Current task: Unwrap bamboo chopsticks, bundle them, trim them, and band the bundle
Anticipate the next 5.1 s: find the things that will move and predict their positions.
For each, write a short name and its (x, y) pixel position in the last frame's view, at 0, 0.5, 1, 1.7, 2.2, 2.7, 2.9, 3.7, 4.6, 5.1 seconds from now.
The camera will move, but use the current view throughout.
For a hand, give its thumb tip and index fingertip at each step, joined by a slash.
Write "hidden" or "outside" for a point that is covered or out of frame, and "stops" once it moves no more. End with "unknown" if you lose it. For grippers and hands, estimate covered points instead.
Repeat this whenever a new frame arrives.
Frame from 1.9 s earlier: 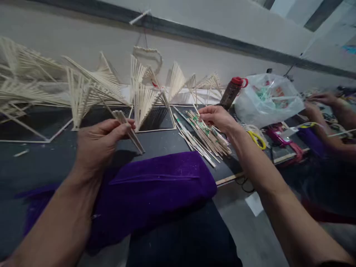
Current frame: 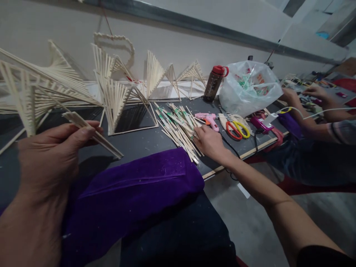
bundle of bamboo chopsticks: (93, 134) (94, 134) (94, 134) (94, 134) (94, 134) (94, 134) (94, 135) (93, 136) (65, 138) (78, 140)
bare bamboo chopstick: hidden hidden hidden hidden hidden hidden hidden (194, 109) (74, 136) hidden
left hand: (98, 128)/(95, 121) (98, 127)/(95, 121) (98, 126)/(96, 121) (98, 127)/(95, 120) (98, 128)/(95, 122) (97, 128)/(96, 122) (97, 129)/(97, 122) (96, 130)/(93, 123) (43, 125)/(58, 124) (62, 126)/(69, 126)
right hand: (195, 138)/(194, 132) (198, 144)/(193, 142) (204, 135)/(208, 131) (206, 118)/(207, 122) (204, 132)/(206, 136) (205, 137)/(204, 137) (202, 137)/(200, 134) (200, 123)/(203, 125) (109, 151)/(108, 154) (116, 156)/(111, 156)

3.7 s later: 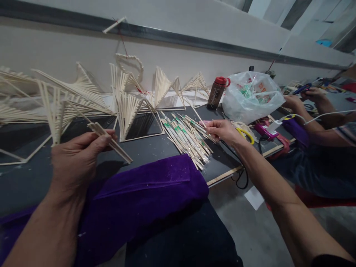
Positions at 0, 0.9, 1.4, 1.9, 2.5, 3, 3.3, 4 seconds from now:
bundle of bamboo chopsticks: (111, 142) (89, 143) (99, 145) (104, 146) (107, 145) (116, 145) (118, 146) (121, 147)
bare bamboo chopstick: (199, 117) (96, 142) hidden hidden hidden hidden hidden hidden
left hand: (114, 137)/(112, 131) (75, 133)/(85, 131) (88, 134)/(93, 134) (97, 135)/(99, 134) (102, 139)/(104, 135) (111, 145)/(114, 141) (116, 147)/(117, 143) (117, 149)/(120, 147)
right hand: (205, 131)/(207, 132) (123, 155)/(122, 158) (128, 160)/(124, 160) (137, 161)/(129, 162) (137, 161)/(132, 162) (138, 155)/(135, 154) (138, 154)/(135, 151) (140, 152)/(137, 148)

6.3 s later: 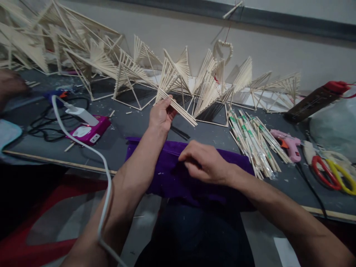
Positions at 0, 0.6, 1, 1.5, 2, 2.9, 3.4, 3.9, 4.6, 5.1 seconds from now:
bundle of bamboo chopsticks: (181, 111) (190, 113) (198, 116) (199, 114) (202, 114) (204, 116) (207, 116) (201, 108) stops
left hand: (170, 95)/(171, 97) (191, 101)/(190, 102) (202, 111)/(202, 113) (201, 108)/(203, 110) (208, 106)/(206, 111) (210, 110)/(211, 112) (211, 111)/(213, 112) (204, 105)/(206, 101) (205, 106)/(202, 103) (206, 106)/(204, 103)
right hand: (189, 163)/(182, 164) (198, 141)/(196, 140) (204, 99)/(202, 96) (201, 100)/(200, 101) (206, 97)/(206, 102) (210, 102)/(209, 103) (213, 104)/(210, 103) (263, 128)/(255, 127) (288, 149)/(284, 149) (294, 146)/(289, 147)

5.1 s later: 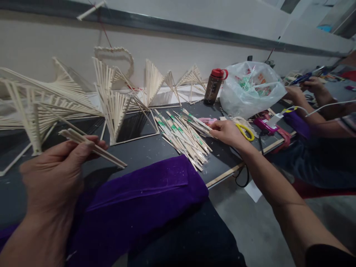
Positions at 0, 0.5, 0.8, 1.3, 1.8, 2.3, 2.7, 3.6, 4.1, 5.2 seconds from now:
plastic-wrapped chopstick pair: (198, 121) (202, 109) (204, 115) hidden hidden hidden hidden hidden hidden hidden
bare bamboo chopstick: hidden hidden hidden hidden hidden hidden hidden hidden (208, 122) (193, 91)
right hand: (212, 132)/(211, 133) (213, 124)/(210, 124) (213, 123)/(209, 123) (195, 140)/(193, 136) (199, 127)/(197, 128) (200, 124)/(199, 125) (200, 133)/(198, 134) (208, 135)/(208, 135) (204, 128)/(201, 123) (193, 99)/(195, 101)

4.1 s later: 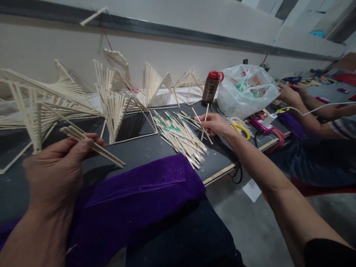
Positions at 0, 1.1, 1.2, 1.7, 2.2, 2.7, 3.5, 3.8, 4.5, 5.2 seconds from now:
bundle of bamboo chopsticks: (94, 146) (94, 147) (93, 147) (93, 147) (95, 149) (81, 153) (91, 151) stops
bare bamboo chopstick: (205, 122) (190, 92) (188, 94) (203, 121) (181, 124) (98, 139) (100, 146) hidden hidden hidden
left hand: (96, 139)/(96, 134) (97, 141)/(95, 136) (96, 141)/(95, 136) (96, 141)/(95, 135) (94, 141)/(96, 136) (79, 142)/(86, 139) (86, 146)/(94, 141) (85, 146)/(96, 141) stops
right hand: (201, 127)/(198, 123) (189, 99)/(191, 101) (188, 101)/(190, 102) (202, 126)/(207, 127) (182, 113)/(184, 116) (100, 148)/(103, 149) (101, 154)/(98, 155) (99, 155)/(97, 157) (100, 154)/(100, 158) (98, 159)/(104, 164)

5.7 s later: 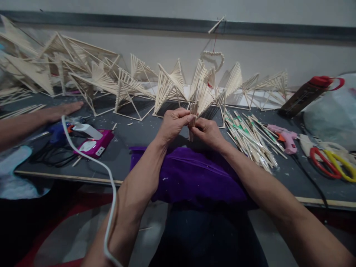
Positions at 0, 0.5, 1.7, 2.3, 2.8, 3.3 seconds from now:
bundle of bamboo chopsticks: (192, 122) (193, 122) (197, 120) (196, 125) (194, 126) (185, 117)
left hand: (195, 116)/(197, 118) (196, 115)/(197, 118) (200, 115)/(200, 119) (202, 111)/(201, 114) (200, 109)/(201, 113) (183, 102)/(185, 104)
right hand: (191, 128)/(191, 133) (192, 128)/(193, 132) (194, 128)/(193, 131) (193, 131)/(195, 136) (190, 134)/(196, 140) (189, 135)/(193, 141)

